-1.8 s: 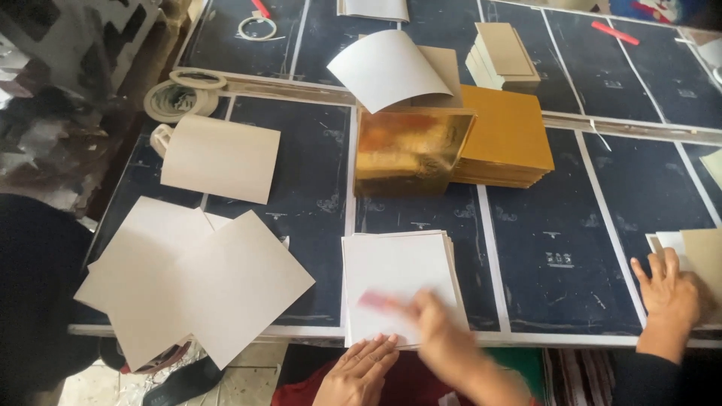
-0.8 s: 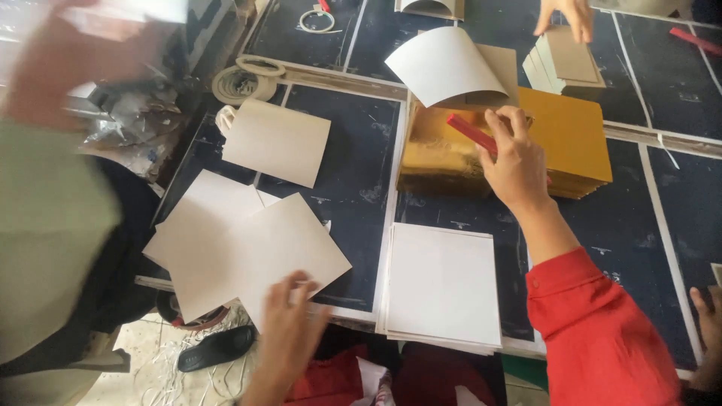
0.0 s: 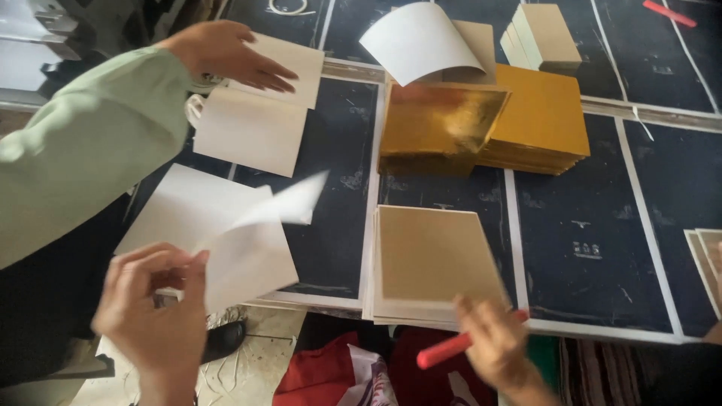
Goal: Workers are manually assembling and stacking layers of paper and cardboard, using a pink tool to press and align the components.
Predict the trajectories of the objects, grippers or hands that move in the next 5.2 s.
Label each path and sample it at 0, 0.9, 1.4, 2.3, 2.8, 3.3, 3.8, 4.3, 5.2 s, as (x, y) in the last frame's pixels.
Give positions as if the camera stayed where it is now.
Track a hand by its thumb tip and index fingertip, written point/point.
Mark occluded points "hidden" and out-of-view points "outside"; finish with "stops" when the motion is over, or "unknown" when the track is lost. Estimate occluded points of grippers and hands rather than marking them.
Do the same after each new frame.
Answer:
pink stick tool: (472, 338) (569, 300) (535, 306) (519, 307) (509, 303) (507, 304) (527, 338) (476, 295) (435, 288)
white paper sheet: (262, 214) (430, 292) (430, 281) (436, 264) (428, 263) stops
gold foil-covered cardboard panel: (435, 257) (405, 225) (405, 225) hidden hidden hidden hidden hidden hidden
left hand: (206, 252)/(191, 260) (374, 272)/(365, 271) (377, 242)/(368, 237) (376, 291)/(371, 292) (372, 290)/(370, 289) (371, 292)/(368, 291) (390, 307)/(383, 287) (426, 367)/(438, 319) (427, 333)/(434, 318)
right hand: (463, 309)/(456, 295) (524, 297)/(528, 277) (499, 309)/(506, 305) (485, 306)/(494, 304) (474, 302)/(483, 302) (473, 304)/(488, 303) (509, 335)/(527, 312) (467, 298)/(438, 277) (412, 286)/(406, 267)

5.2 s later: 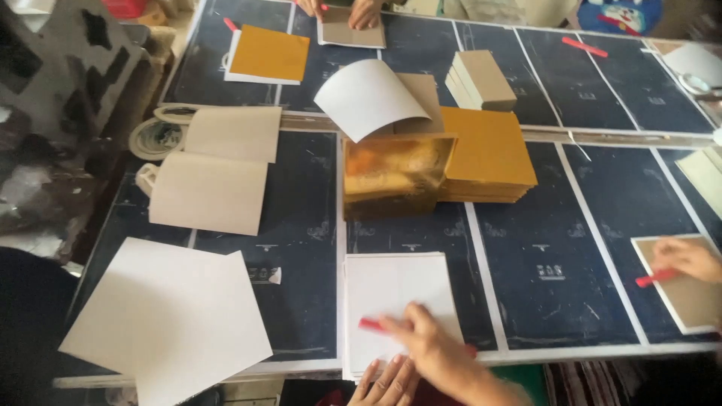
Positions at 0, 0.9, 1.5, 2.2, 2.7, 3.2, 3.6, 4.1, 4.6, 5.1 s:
pink stick tool: (415, 336) (431, 175) (456, 264) (488, 350) (502, 360) (511, 348) (508, 347) (497, 341) (495, 344) (488, 325)
white paper sheet: (209, 193) (209, 193) (214, 194) (309, 218) (415, 300) (415, 309) (414, 312) (409, 311) stops
gold foil-covered cardboard panel: (395, 175) (398, 174) (400, 233) (407, 316) (407, 316) hidden hidden hidden hidden hidden
left hand: (413, 387)/(418, 369) (314, 349)/(321, 332) (165, 215)/(185, 205) (246, 255)/(228, 253) (356, 336)/(342, 335) (358, 346)/(353, 351) (358, 348)/(354, 351) (354, 348)/(352, 349) (353, 348)/(352, 352) (343, 344)/(334, 340)
right hand: (392, 337)/(384, 317) (408, 174)/(413, 139) (452, 248)/(440, 239) (448, 342)/(440, 329) (468, 357)/(470, 355) (478, 344)/(479, 343) (476, 344)/(477, 342) (467, 340)/(470, 338) (465, 343)/(469, 346) (484, 332)/(491, 318)

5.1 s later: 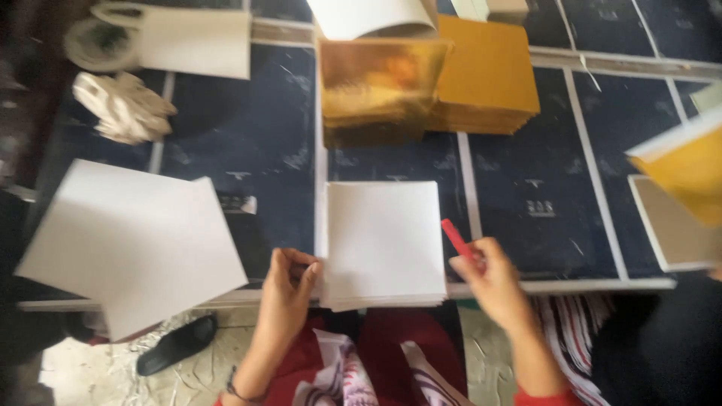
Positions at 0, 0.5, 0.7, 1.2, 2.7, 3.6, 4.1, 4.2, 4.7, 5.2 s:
pink stick tool: (467, 255) (374, 206) (356, 252) (412, 256) (441, 250) (413, 81) (429, 98) (433, 119) (411, 320) (478, 287)
white paper sheet: (194, 42) (194, 42) (194, 42) (194, 42) (194, 42) (194, 42) (197, 38) (196, 31) outside (380, 224)
gold foil-covered cardboard panel: (380, 91) (380, 91) (380, 91) (380, 91) (380, 91) (381, 88) (379, 108) (387, 125) (386, 244) hidden
left hand: (316, 270)/(305, 266) (360, 325)/(371, 305) (357, 322)/(371, 303) (352, 311)/(365, 290) (334, 204)/(325, 182) (232, 184)/(229, 171) (179, 64)/(180, 45) (182, 60)/(181, 49) outside (308, 247)/(303, 248)
right hand: (462, 262)/(470, 248) (358, 207)/(329, 200) (352, 231)/(315, 233) (410, 255)/(371, 238) (398, 258)/(409, 207) (398, 73)/(391, 42) (406, 98)/(405, 78) (415, 117)/(409, 100) (389, 307)/(391, 289) (450, 284)/(447, 282)

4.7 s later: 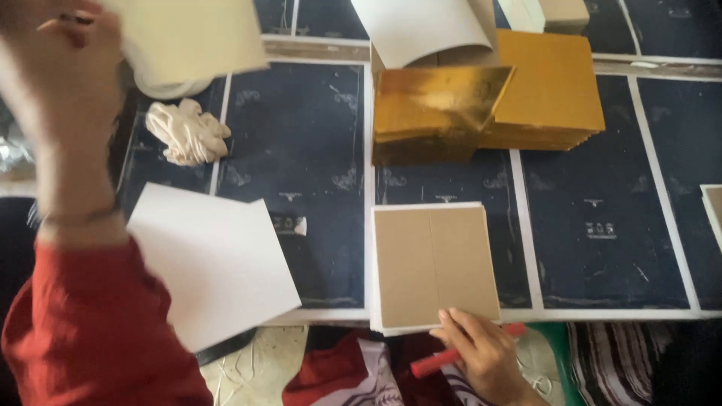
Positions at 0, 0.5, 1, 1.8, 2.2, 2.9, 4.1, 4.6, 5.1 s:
pink stick tool: (466, 350) (539, 320) (542, 305) (530, 297) (530, 298) (544, 267) (492, 241) (478, 239) (490, 322)
white paper sheet: (190, 28) (437, 254) (443, 260) (435, 260) stops
left hand: (94, 18)/(97, 40) (366, 278)/(361, 278) (384, 291)/(377, 295) (380, 290)/(376, 290) (379, 290)/(377, 291) (385, 316)/(377, 294) (401, 338)/(407, 340) (403, 340)/(410, 337) (405, 347)/(411, 341)
right hand: (441, 334)/(445, 317) (508, 315)/(504, 312) (509, 300)/(513, 300) (496, 295)/(500, 293) (492, 300)/(497, 303) (544, 277)/(535, 260) (461, 234)/(441, 229) (459, 237)/(436, 224) (483, 316)/(443, 293)

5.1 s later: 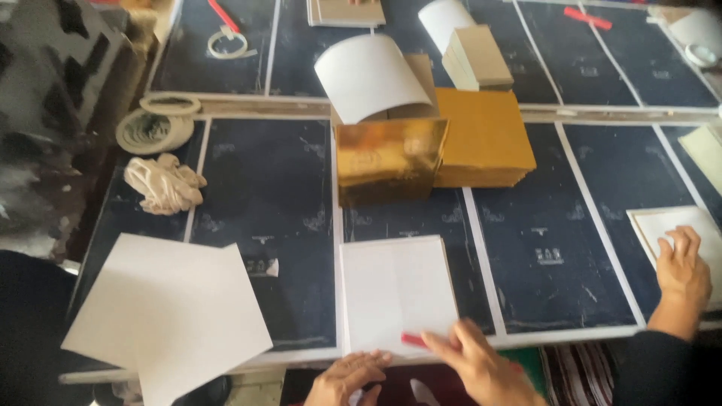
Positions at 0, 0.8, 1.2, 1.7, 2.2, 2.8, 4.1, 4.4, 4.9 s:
pink stick tool: (457, 352) (432, 148) (434, 157) (442, 361) (487, 337) (489, 341) (494, 332) (490, 329) (482, 330)
white paper sheet: (369, 78) (369, 78) (370, 77) (373, 157) (377, 247) (382, 313) (402, 303) (400, 301) (394, 304)
gold foil-covered cardboard panel: (389, 161) (394, 159) (392, 172) (402, 292) (399, 321) (399, 321) hidden hidden hidden
left hand: (378, 384)/(384, 377) (311, 334)/(316, 320) (350, 124)/(342, 114) (360, 34)/(359, 17) (337, 226)/(340, 219) (369, 271)/(353, 278) (354, 349)/(343, 349) stops
right hand: (451, 347)/(411, 327) (398, 162)/(412, 121) (418, 165)/(422, 149) (435, 334)/(423, 326) (457, 336)/(462, 319) (469, 341)/(470, 336) (468, 331)/(469, 332) (464, 331)/(466, 325) (452, 330)/(456, 331)

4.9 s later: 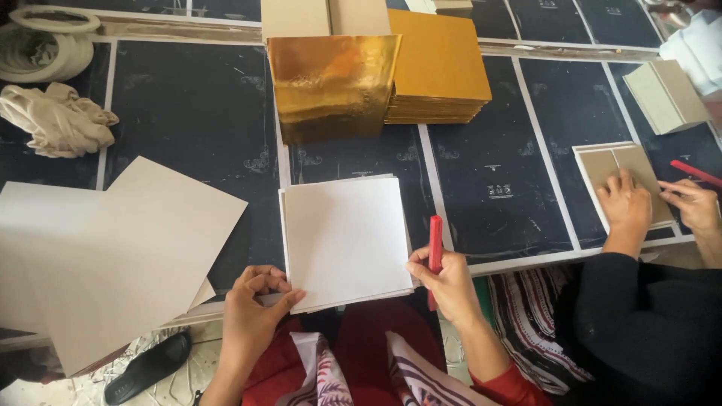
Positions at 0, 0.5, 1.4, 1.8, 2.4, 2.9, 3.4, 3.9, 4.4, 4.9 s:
pink stick tool: (434, 263) (433, 263) (425, 247) (339, 259) (380, 202) (344, 286) (386, 217) (382, 59) (413, 259) (407, 308)
white paper sheet: (160, 231) (160, 231) (160, 231) (160, 231) (160, 231) (160, 231) (160, 231) (160, 231) (165, 230) (162, 212)
gold foil-covered cardboard panel: (333, 88) (333, 88) (333, 88) (333, 88) (333, 88) (333, 88) (333, 88) (317, 88) (329, 208) (329, 281)
left hand: (302, 292)/(292, 294) (299, 293)/(289, 295) (297, 294)/(290, 281) (329, 330)/(326, 304) (324, 317)/(328, 298) (323, 317)/(326, 297) (315, 316)/(295, 272) (314, 310)/(268, 260) (202, 230)/(208, 222) (86, 235)/(76, 247)
right hand: (405, 265)/(409, 266) (405, 267)/(409, 268) (418, 255)/(420, 241) (333, 253)/(301, 244) (375, 212)/(351, 195) (354, 268)/(340, 249) (383, 228)/(348, 211) (351, 69)/(354, 19) (405, 232)/(399, 244) (379, 305)/(381, 282)

